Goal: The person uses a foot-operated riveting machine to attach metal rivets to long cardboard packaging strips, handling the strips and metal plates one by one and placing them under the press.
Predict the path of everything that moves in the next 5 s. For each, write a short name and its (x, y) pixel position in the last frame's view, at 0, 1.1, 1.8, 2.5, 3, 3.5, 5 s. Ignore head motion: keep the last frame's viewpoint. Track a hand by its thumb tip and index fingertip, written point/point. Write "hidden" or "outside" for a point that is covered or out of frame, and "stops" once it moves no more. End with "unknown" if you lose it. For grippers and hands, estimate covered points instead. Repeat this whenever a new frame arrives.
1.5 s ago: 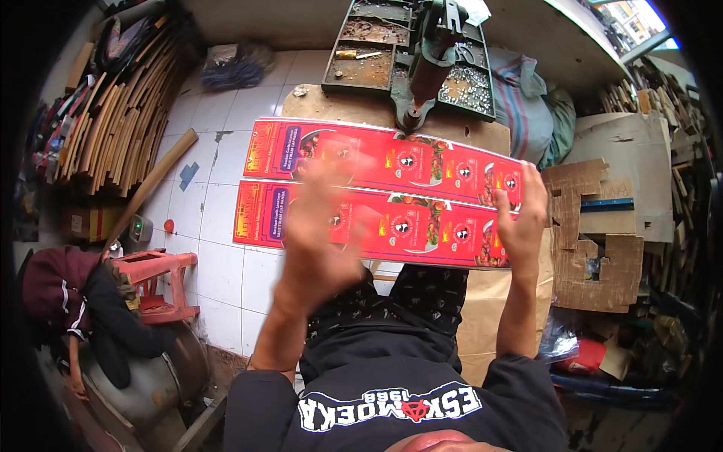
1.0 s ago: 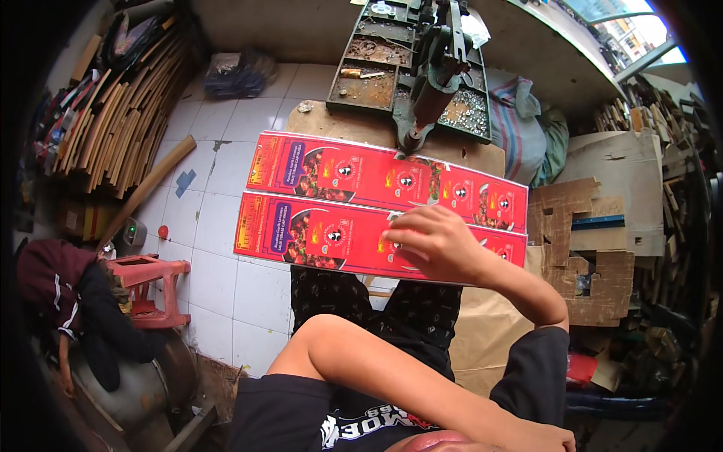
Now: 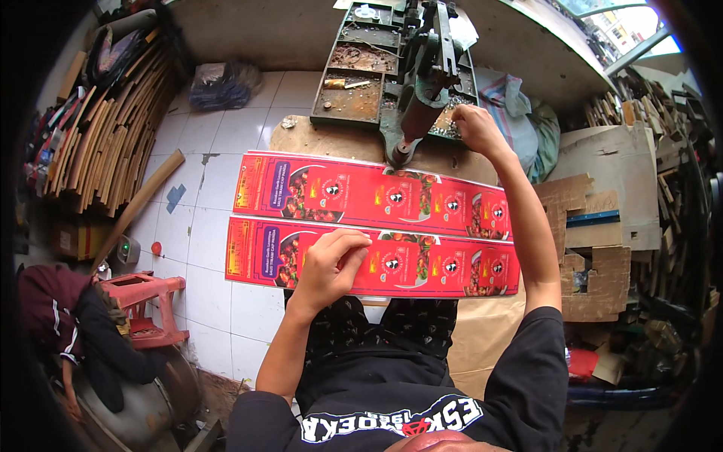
red printed strip with grey back: (378, 261) (378, 261) (379, 262) (381, 286) (418, 270) (444, 235) (441, 227)
left hand: (362, 250)/(365, 242) (361, 250)/(364, 240) (231, 249)/(219, 236) (162, 278)/(181, 222) (351, 219)/(335, 181) (381, 186)/(380, 178) (384, 183)/(383, 174)
right hand: (458, 121)/(455, 116) (410, 148)/(411, 139) (512, 264)/(521, 257) (598, 299)/(574, 298) (482, 311)/(483, 278) (492, 277)/(495, 252) (495, 272)/(495, 250)

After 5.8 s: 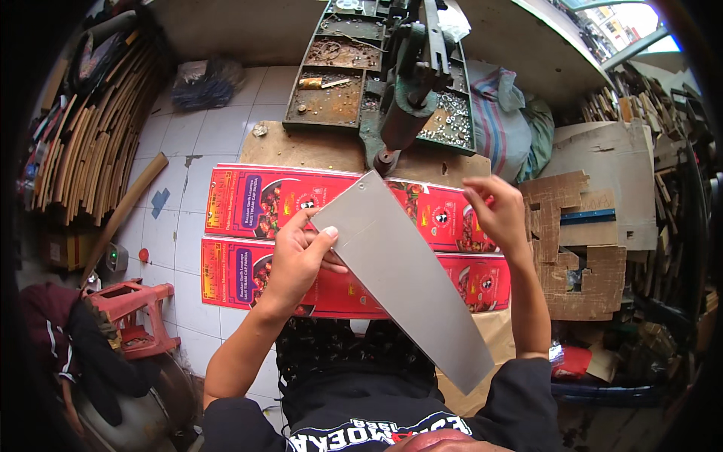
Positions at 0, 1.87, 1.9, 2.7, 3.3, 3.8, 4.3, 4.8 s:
red printed strip with grey back: (404, 273) (438, 268) (441, 266) (448, 258) (449, 260) stops
left hand: (334, 230)/(333, 214) (379, 190)/(380, 183) (383, 186)/(383, 181) (385, 174)/(387, 172) (384, 175)/(389, 182) (385, 176)/(391, 179) (386, 175)/(392, 178) (387, 173)/(384, 180)
right hand: (468, 189)/(467, 181) (454, 247)/(458, 206) (455, 246)/(459, 206) (457, 233)/(462, 198) stops

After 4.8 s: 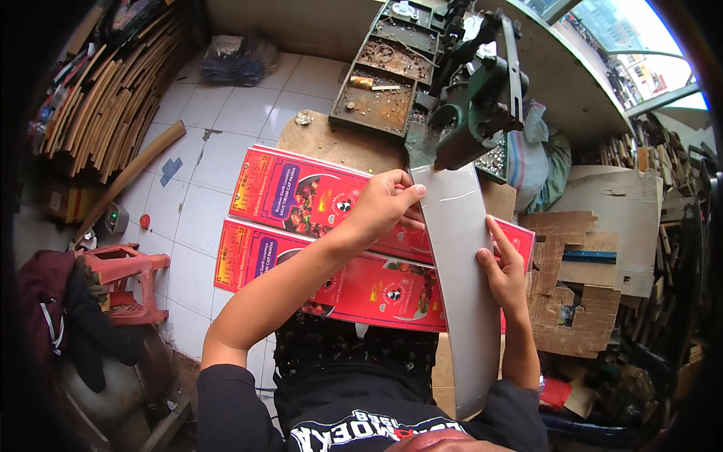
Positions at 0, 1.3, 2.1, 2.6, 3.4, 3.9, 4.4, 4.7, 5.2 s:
red printed strip with grey back: (465, 280) (395, 235) (389, 218) (395, 218) stops
red printed strip with grey back: (375, 287) (375, 287) (375, 287) (375, 287) (375, 287) (375, 287) (375, 287) (376, 287) (386, 298)
left hand: (425, 186)/(420, 192) (245, 253)/(218, 221) (229, 262)/(212, 244) (227, 257)/(211, 240) (274, 255)/(265, 231) (276, 253)/(266, 236) (239, 251)/(229, 230) (223, 251)/(217, 238) (211, 259)/(197, 235)
right hand: (479, 253)/(488, 218) (472, 279)/(457, 269) (466, 274)/(484, 241) (501, 279)/(521, 260) (488, 147)/(483, 145) (440, 164)/(436, 164) (490, 216)/(496, 196) (510, 295)/(516, 285) (537, 307)/(544, 295)

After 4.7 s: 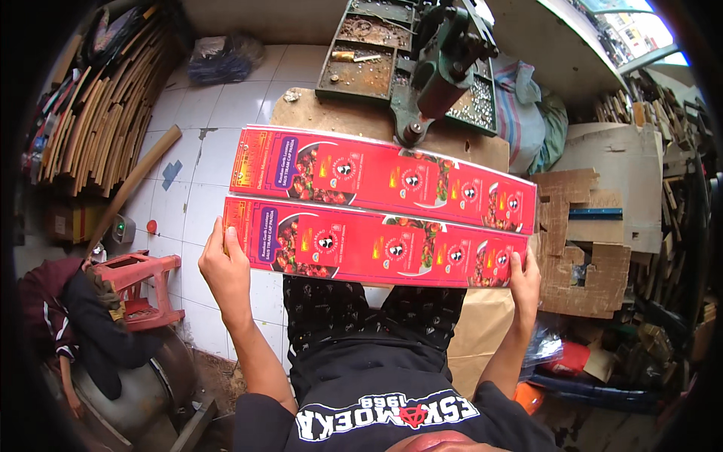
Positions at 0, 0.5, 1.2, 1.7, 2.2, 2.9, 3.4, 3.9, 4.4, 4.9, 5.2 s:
red printed strip with grey back: (378, 247) (387, 253) (433, 262) (448, 233) (445, 228) (444, 231) (448, 232) (449, 237) (408, 257) (404, 255) (403, 251)
left hand: (227, 229)/(221, 219) (215, 235)/(201, 215) (374, 191)/(367, 160) (400, 157)/(397, 153) (397, 160)/(393, 157) (397, 158)/(396, 155) (398, 156)/(397, 153) (397, 154)/(394, 150) (325, 206)/(327, 193) (318, 211)/(320, 199) (325, 208)/(327, 199)
right hand: (516, 251)/(522, 241) (545, 261)/(550, 249) (476, 305)/(483, 268) (486, 270)/(492, 238) (485, 268)/(490, 239) (488, 269)/(491, 241) (486, 266)/(491, 239) (486, 264)/(490, 236) (482, 204)/(478, 198) (460, 92)/(464, 92) (445, 115)/(443, 109)

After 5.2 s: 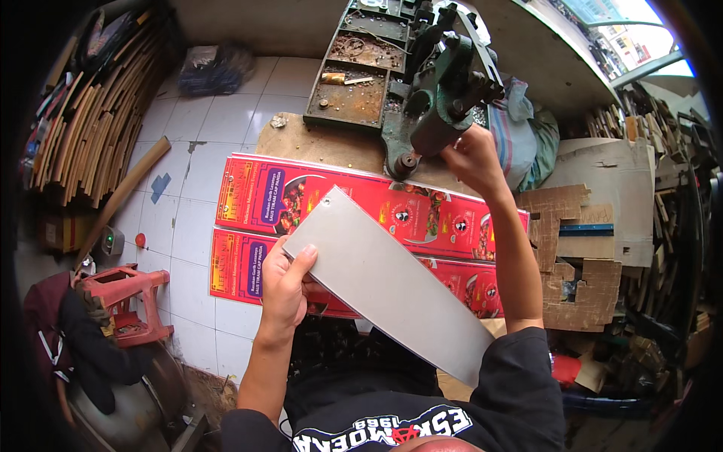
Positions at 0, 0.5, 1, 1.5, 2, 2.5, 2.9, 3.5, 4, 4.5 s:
red printed strip with grey back: (390, 287) (397, 290) (451, 272) (451, 253) (453, 254) (450, 257) (454, 258) (455, 266) (435, 278) (396, 260)
left hand: (309, 245)/(312, 233) (321, 245)/(323, 229) (410, 201)/(408, 192) (406, 187)/(406, 178) (409, 188)/(406, 177) (407, 186)/(407, 189) (408, 182)/(406, 188) (401, 188)/(401, 189) (267, 256)/(318, 222) (238, 265)/(221, 227)
right hand: (435, 142)/(432, 135) (438, 184)/(435, 163) (473, 282)/(485, 250) (475, 265)/(486, 234) (476, 262)/(488, 232) (476, 264)/(486, 234) (475, 261)/(484, 231) (477, 265)/(481, 236) (492, 318)/(479, 310) (423, 282)/(407, 272)

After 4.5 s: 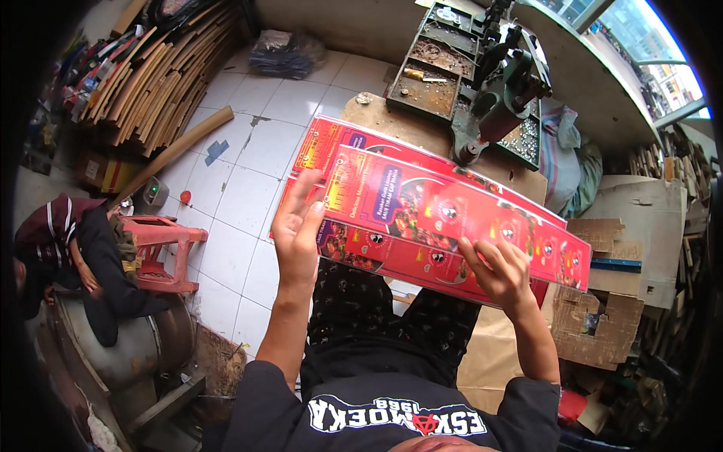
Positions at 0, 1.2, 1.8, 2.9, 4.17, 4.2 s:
red printed strip with grey back: (463, 219) (455, 192) stops
red printed strip with grey back: (412, 257) (412, 257) (412, 257) (445, 252) (491, 244) (491, 244)
left hand: (316, 203)/(306, 169) (323, 207)/(305, 184) (294, 203)/(277, 190) (283, 194)/(270, 165) (457, 178)/(449, 168) (458, 178)/(450, 168)
right hand: (475, 257)/(465, 241) (505, 136)/(505, 134) (514, 199)/(524, 179) (603, 341)/(585, 338) (521, 307)/(532, 284) (521, 307)/(532, 284)

